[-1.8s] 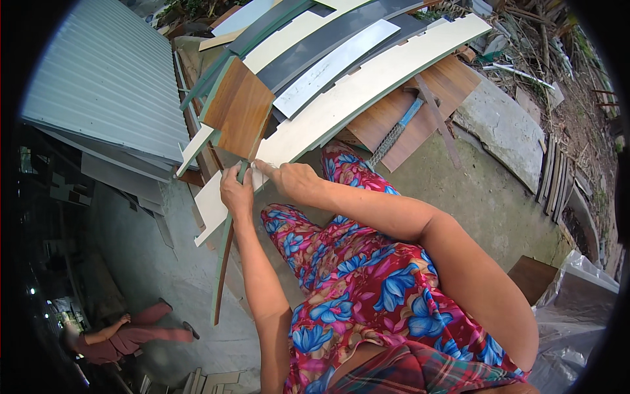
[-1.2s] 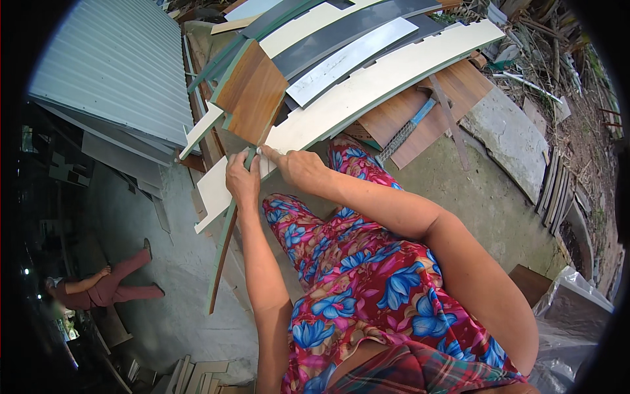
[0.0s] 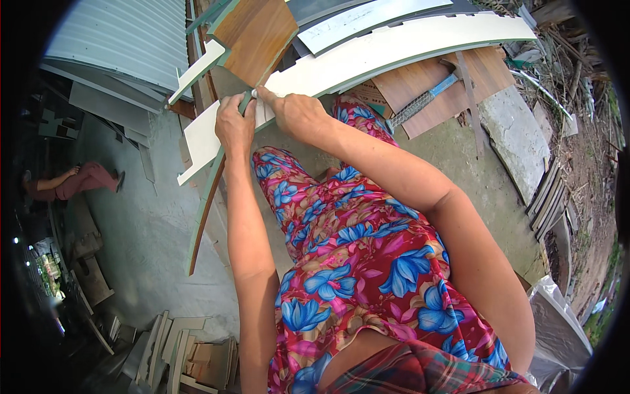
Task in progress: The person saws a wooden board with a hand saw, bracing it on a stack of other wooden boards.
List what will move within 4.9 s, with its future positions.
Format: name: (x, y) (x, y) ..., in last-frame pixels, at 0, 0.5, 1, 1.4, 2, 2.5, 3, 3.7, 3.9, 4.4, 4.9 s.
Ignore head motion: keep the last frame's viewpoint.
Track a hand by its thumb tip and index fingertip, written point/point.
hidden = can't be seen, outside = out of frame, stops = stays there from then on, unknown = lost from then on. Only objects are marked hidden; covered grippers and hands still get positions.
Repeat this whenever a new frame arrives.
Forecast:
small thin-bladed hand saw: (255, 93) (280, 105) (251, 92) (284, 109) (260, 95) (266, 96) (267, 96) (273, 101) (280, 106) (270, 100) (268, 99)
brown wood-grain board with long green-edged strip: (254, 46) (255, 48) (250, 46) (262, 49) (254, 45) (254, 49) (267, 47) stops
left hand: (253, 103)/(244, 97) (252, 104)/(242, 98) (253, 101)/(244, 97) (258, 100)/(247, 96) (257, 100)/(247, 97) (264, 103)/(253, 98) stops
right hand: (287, 113)/(266, 87) (321, 129)/(296, 98) (277, 108)/(257, 84) (321, 134)/(298, 105) (294, 116)/(271, 88) (300, 117)/(276, 87) (299, 117)/(276, 88) (310, 122)/(284, 93) (315, 128)/(292, 98) (307, 123)/(283, 94) (307, 121)/(281, 92)

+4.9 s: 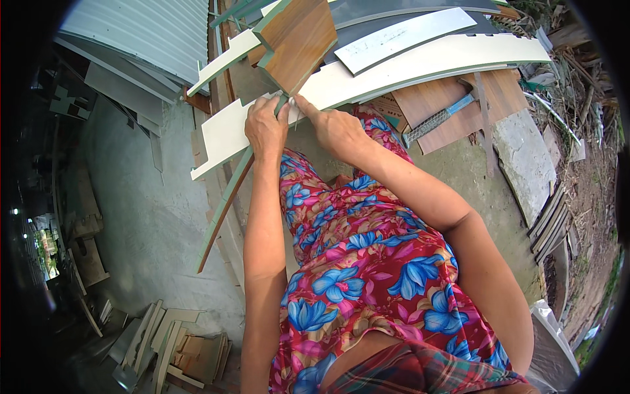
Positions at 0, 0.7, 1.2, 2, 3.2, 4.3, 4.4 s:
small thin-bladed hand saw: (291, 100) (293, 102) (290, 102) (309, 118) (313, 118) (303, 110) (315, 120)
right hand: (327, 127)/(305, 95) (327, 128)/(306, 96) (325, 131)/(303, 98) (346, 153)/(324, 117) (345, 154)/(327, 115) (336, 141)/(317, 105) (349, 154)/(330, 117)

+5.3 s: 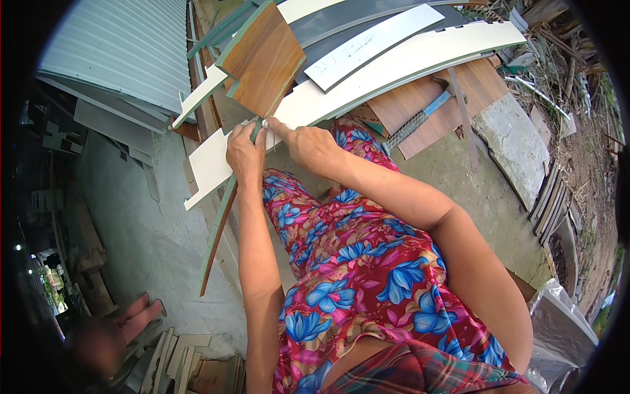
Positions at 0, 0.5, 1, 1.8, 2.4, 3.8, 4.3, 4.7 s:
small thin-bladed hand saw: (265, 123) (277, 129) (293, 135) (265, 122) (269, 122) (294, 138) (309, 137) (311, 144)
right hand: (302, 146)/(276, 113) (314, 154)/(289, 122) (333, 167)/(308, 134) (305, 143)/(281, 114) (303, 141)/(281, 112) (331, 166)/(309, 135) (343, 164)/(326, 135) (347, 171)/(328, 140)

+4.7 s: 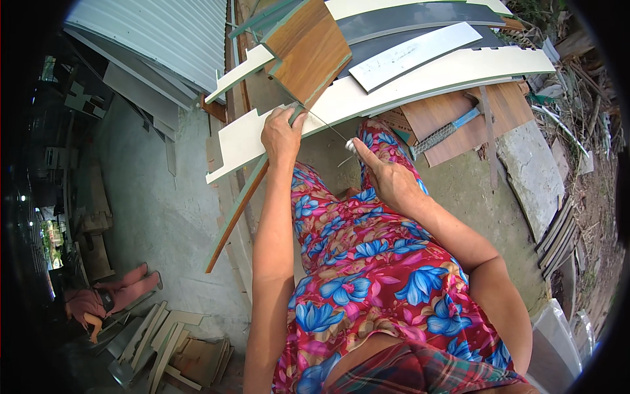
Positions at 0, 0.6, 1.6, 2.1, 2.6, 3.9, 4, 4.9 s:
small thin-bladed hand saw: (343, 139) (342, 137) (320, 120) (343, 138) (313, 119) (316, 116) (303, 112) (303, 110)
right hand: (373, 170)/(360, 138) (379, 175)/(360, 138) (353, 142)/(332, 114) (377, 169)/(358, 136) (347, 142)/(322, 113) (347, 139)/(325, 111) (333, 132)/(311, 104) (335, 133)/(314, 104)

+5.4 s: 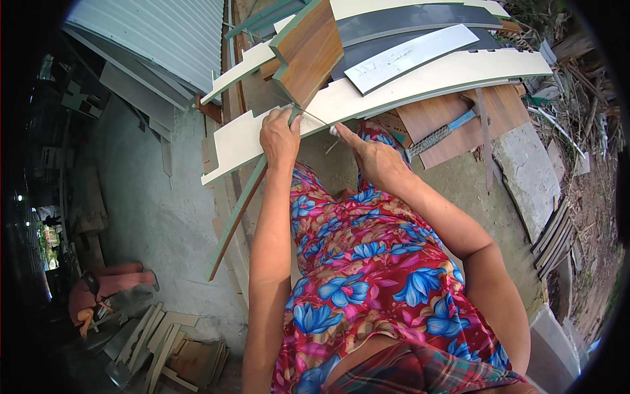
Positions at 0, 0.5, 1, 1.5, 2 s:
small thin-bladed hand saw: (328, 126) (332, 132) (308, 115) (311, 116) (332, 128)
right hand: (362, 153)/(340, 123) (364, 159)/(344, 129) (341, 139)/(320, 111) (346, 140)/(319, 111) (367, 158)/(344, 126)

